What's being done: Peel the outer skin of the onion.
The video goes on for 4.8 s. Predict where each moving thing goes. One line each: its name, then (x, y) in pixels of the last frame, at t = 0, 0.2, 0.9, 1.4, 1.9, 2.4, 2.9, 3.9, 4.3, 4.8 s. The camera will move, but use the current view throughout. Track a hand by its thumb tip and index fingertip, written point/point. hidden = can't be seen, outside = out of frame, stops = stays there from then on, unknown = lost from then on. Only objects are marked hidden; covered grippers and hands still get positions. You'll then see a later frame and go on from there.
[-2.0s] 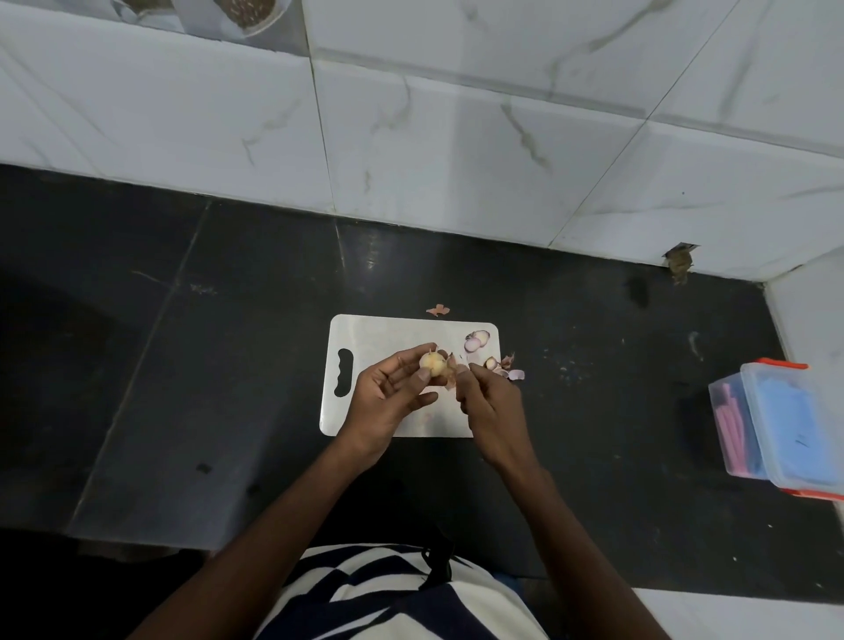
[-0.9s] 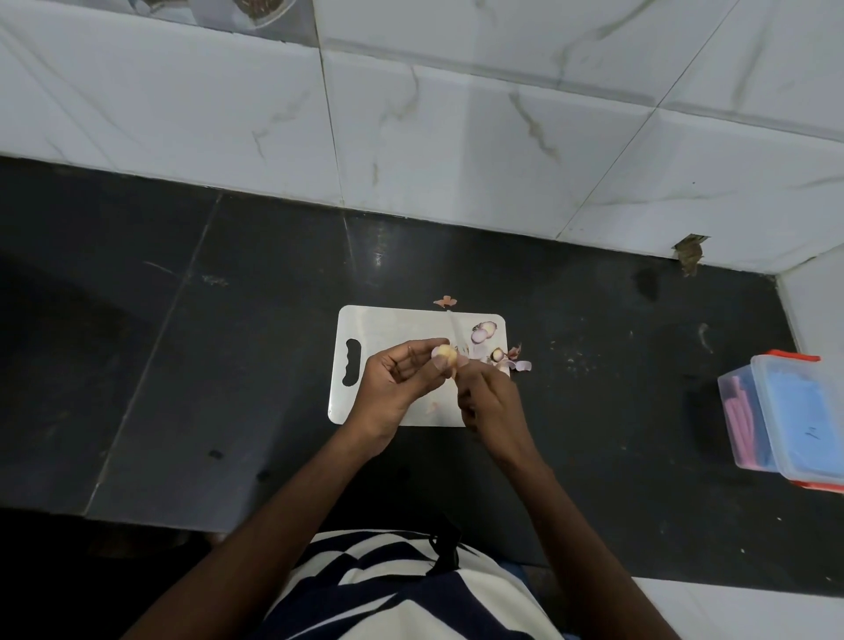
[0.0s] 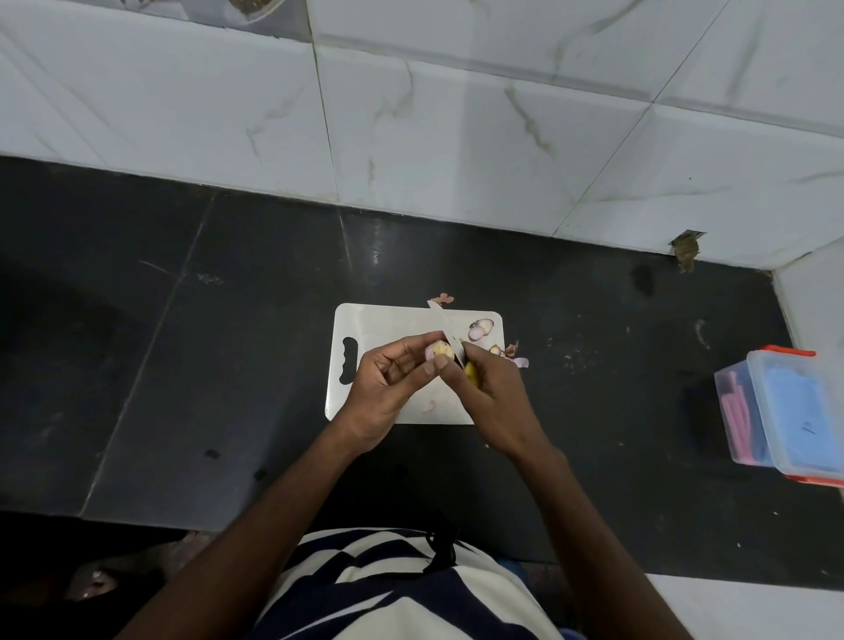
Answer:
small purple onion: (439, 352) (441, 354) (439, 349) (443, 347) (449, 352) (466, 351) (449, 359) (481, 361) stops
yellow-handled knife: (463, 359) (465, 361) (461, 360) (460, 355) (460, 353) (490, 380) (491, 369) (496, 356) stops
left hand: (433, 359)/(437, 332) (433, 358)/(439, 332) (432, 354)/(436, 327) (440, 351)/(439, 325) (449, 362)/(448, 344) (477, 364)/(467, 346) (451, 369)/(447, 351) (486, 365)/(483, 350) (497, 362)/(488, 348) (494, 361)/(485, 354)
right hand: (440, 355)/(460, 386) (440, 355)/(462, 387) (435, 353)/(459, 386) (442, 348)/(449, 386) (463, 348)/(451, 391) (490, 355)/(498, 391) (491, 353)/(500, 383) (493, 351)/(486, 387) (501, 350)/(495, 379) (502, 344)/(508, 380)

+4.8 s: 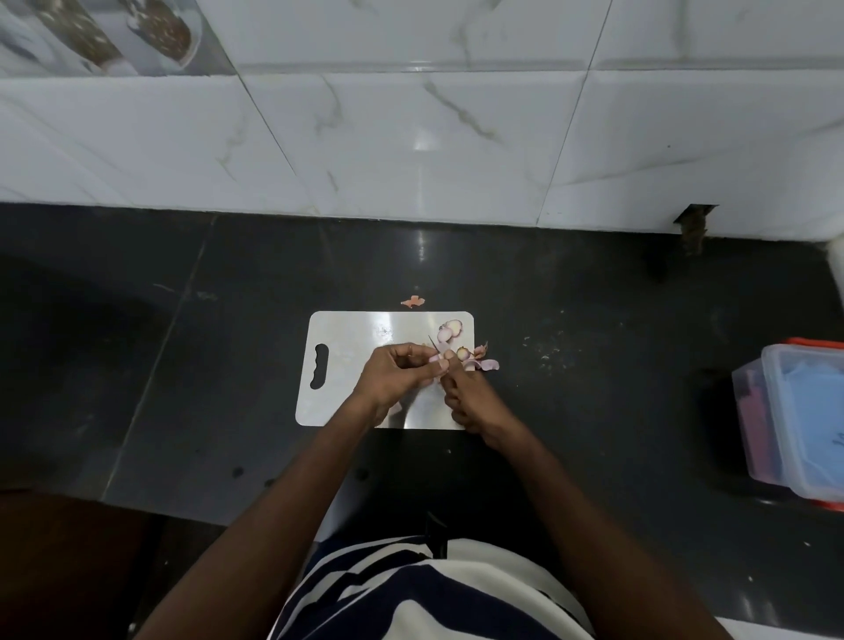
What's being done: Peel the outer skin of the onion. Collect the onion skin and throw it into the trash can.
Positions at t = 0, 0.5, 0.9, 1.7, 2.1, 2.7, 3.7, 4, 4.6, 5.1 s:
small purple onion: (439, 362) (430, 364) (372, 359) (363, 353) (370, 355) stops
yellow-handled knife: (446, 364) (445, 383) (455, 379) (458, 380) (462, 374) (462, 379) (451, 386) (462, 380) (369, 287) (361, 284)
left hand: (444, 365)/(440, 359) (433, 366)/(435, 358) (382, 359)/(377, 355) (374, 356)/(366, 350) (371, 365)/(370, 350) (389, 385)/(382, 369) (401, 403)/(399, 401) (424, 374)/(425, 362) (354, 405)/(361, 391) (362, 394)/(368, 383)
right hand: (449, 348)/(453, 385) (439, 353)/(454, 396) (449, 361)/(457, 390) (463, 351)/(461, 390) (472, 344)/(464, 385) (475, 349)/(450, 383) (445, 389)/(445, 387) (462, 377)/(456, 377) (395, 297)/(376, 293) (406, 307)/(409, 297)

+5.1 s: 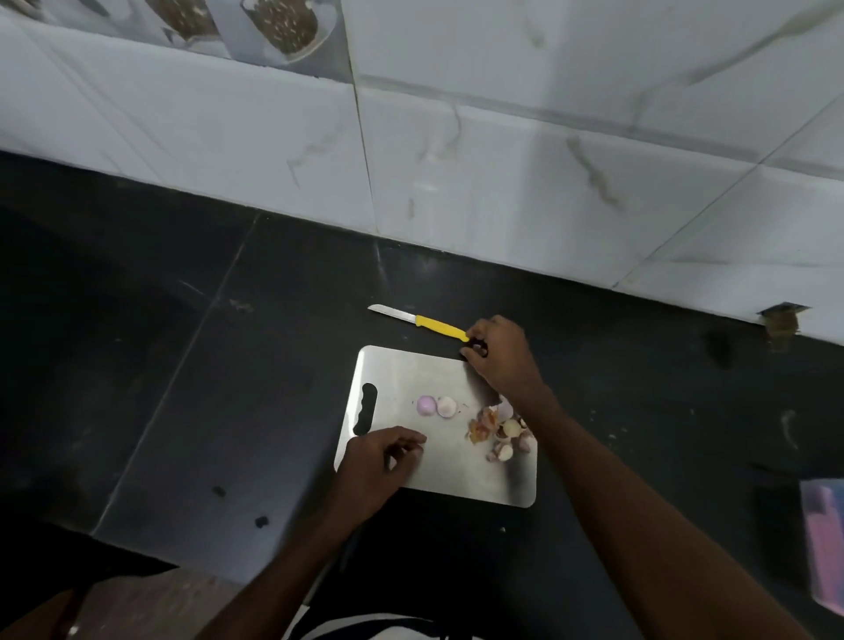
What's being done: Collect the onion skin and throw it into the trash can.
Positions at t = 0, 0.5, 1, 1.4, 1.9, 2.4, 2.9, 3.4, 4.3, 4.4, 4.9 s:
pile of onion skins: (502, 430) (502, 430) (502, 430) (513, 430) (498, 432) (501, 436) (490, 443) (476, 450) (541, 474) (552, 489) (549, 554)
left hand: (416, 453)/(425, 441) (448, 450)/(456, 431) (500, 472)/(476, 415) (503, 444)/(495, 418) (506, 476)/(482, 400) (501, 458)/(495, 411) (466, 462)/(478, 429) (457, 462)/(463, 460) (439, 495)/(447, 479) (454, 480)/(463, 458) (468, 445)/(480, 450)
right hand: (466, 355)/(471, 344) (512, 352)/(505, 345) (555, 449)/(564, 412) (525, 417)/(521, 417) (511, 420)/(504, 393) (508, 454)/(508, 412) (486, 477)/(484, 415) (476, 454)/(479, 443) (533, 465)/(530, 462) (544, 479)/(542, 476) (546, 542)/(543, 537)

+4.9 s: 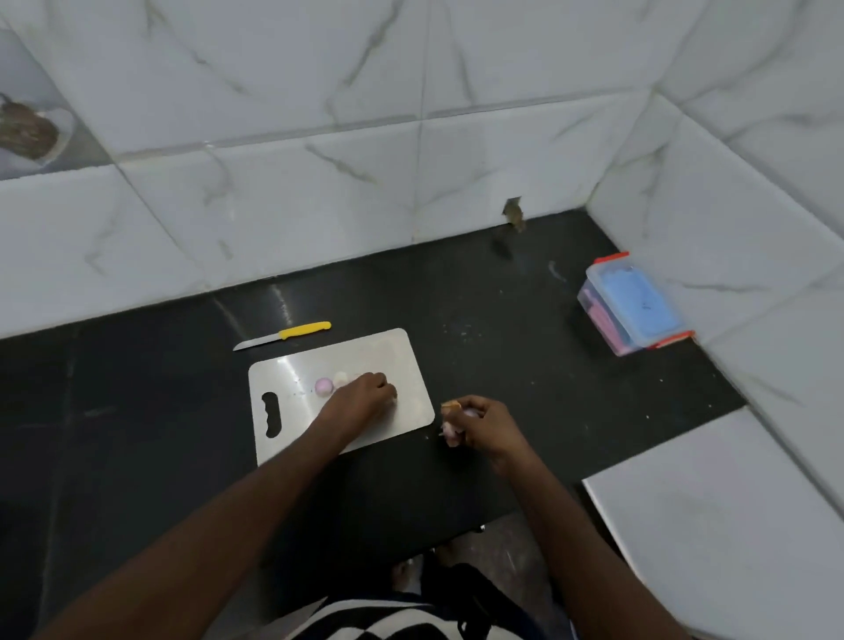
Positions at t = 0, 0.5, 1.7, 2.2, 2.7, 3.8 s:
pile of onion skins: (455, 421) (473, 435) outside outside outside hidden
left hand: (373, 401)/(384, 399) (438, 416)/(443, 416) outside outside outside (415, 464)/(408, 413)
right hand: (447, 413)/(446, 414) (471, 426)/(469, 424) outside outside outside (503, 444)/(492, 431)

